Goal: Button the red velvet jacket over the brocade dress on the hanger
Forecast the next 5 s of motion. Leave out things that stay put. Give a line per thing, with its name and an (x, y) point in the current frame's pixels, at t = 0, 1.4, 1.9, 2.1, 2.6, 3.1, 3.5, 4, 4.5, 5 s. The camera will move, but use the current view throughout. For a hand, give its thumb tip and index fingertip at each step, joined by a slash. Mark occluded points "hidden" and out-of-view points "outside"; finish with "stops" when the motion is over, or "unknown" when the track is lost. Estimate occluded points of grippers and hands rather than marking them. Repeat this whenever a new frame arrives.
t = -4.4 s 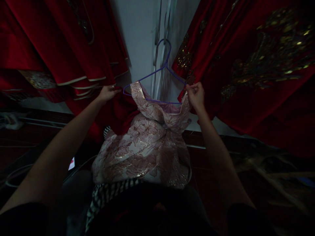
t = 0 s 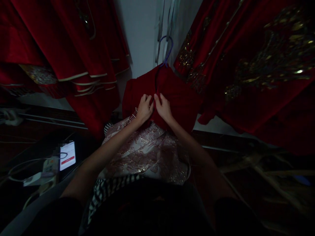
left hand: (155, 102)/(154, 100) (157, 104)/(158, 103) (157, 105)/(158, 105) (158, 105)/(158, 105) (158, 102)/(160, 103) (163, 114)/(161, 114) (156, 115)/(156, 115) (156, 117)/(155, 116) (144, 107)/(139, 105) (181, 130)/(181, 117)
right hand: (155, 95)/(155, 100) (160, 102)/(159, 101) (159, 102)/(160, 99) (160, 103)/(161, 99) (160, 110)/(162, 99) (167, 108)/(169, 101) (156, 121)/(159, 116) (153, 124)/(159, 117) (173, 113)/(178, 109) (190, 102)/(184, 102)

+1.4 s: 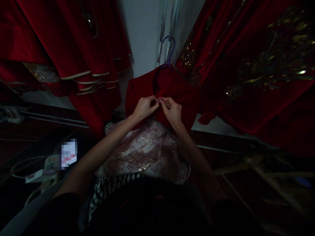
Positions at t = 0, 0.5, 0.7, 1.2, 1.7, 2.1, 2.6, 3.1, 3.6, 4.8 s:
left hand: (158, 103)/(159, 103) (158, 104)/(159, 105) (159, 104)/(159, 105) (159, 101)/(161, 103) (164, 113)/(162, 113) (157, 114)/(156, 114) (157, 116)/(156, 116) (145, 107)/(140, 105) (182, 130)/(181, 116) (145, 112)/(142, 107)
right hand: (161, 101)/(160, 100) (160, 102)/(161, 98) (161, 102)/(162, 99) (161, 110)/(163, 98) (168, 107)/(170, 101) (156, 121)/(160, 115) (154, 123)/(160, 116) (174, 112)/(179, 108) (191, 102)/(185, 102) (149, 108)/(150, 106)

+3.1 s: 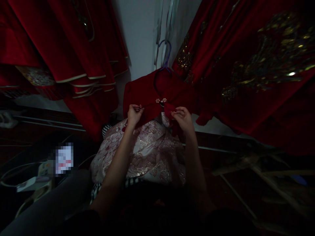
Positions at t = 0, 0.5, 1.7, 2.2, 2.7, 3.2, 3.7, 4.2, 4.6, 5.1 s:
left hand: (142, 109)/(137, 107) (180, 132)/(179, 118) (143, 114)/(140, 109) (142, 110)/(141, 108) (142, 113)/(141, 110) (132, 118)/(131, 116) (151, 123)/(152, 119) (149, 123)/(147, 124) stops
right hand: (172, 114)/(177, 110) (188, 103)/(182, 104) (146, 111)/(147, 108) (145, 109)/(145, 108) (148, 110)/(146, 109) (152, 127)/(154, 122) (156, 130)/(158, 126) (155, 121)/(157, 119) (149, 121)/(152, 120) (151, 122)/(152, 121)

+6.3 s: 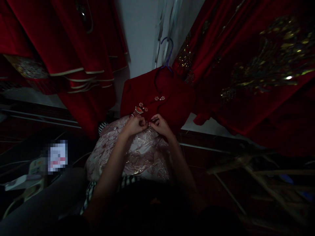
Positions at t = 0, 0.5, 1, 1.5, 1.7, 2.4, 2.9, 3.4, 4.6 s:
left hand: (146, 126)/(145, 126) (150, 126)/(149, 124) (151, 125)/(148, 125) (143, 110)/(144, 110) (143, 109)/(146, 109) (162, 102)/(161, 99) (163, 98)/(165, 98) (162, 97)/(159, 97) (153, 89)/(154, 80)
right hand: (151, 122)/(153, 119) (153, 126)/(153, 123) (152, 124)/(152, 122) (158, 132)/(157, 129) (158, 132)/(157, 129) (164, 134)/(162, 131) (166, 122)/(164, 120) (168, 99)/(168, 98) (161, 80)/(173, 82)

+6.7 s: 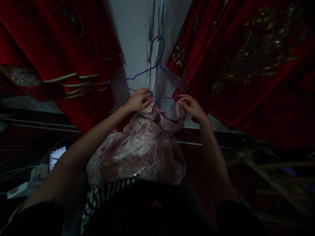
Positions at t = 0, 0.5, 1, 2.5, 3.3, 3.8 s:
red velvet jacket: (123, 123) (123, 123) (123, 123) (123, 123) (123, 120) (109, 108)
left hand: (152, 102)/(150, 102) (153, 109)/(152, 110) (159, 110)/(158, 110) (120, 92)/(120, 91) (133, 116)/(132, 111) (122, 79)/(119, 81)
right hand: (180, 101)/(180, 102) (203, 95)/(201, 94) (193, 82)/(191, 83) (189, 77)/(187, 78) (186, 79)/(183, 81) (185, 79)/(183, 82)

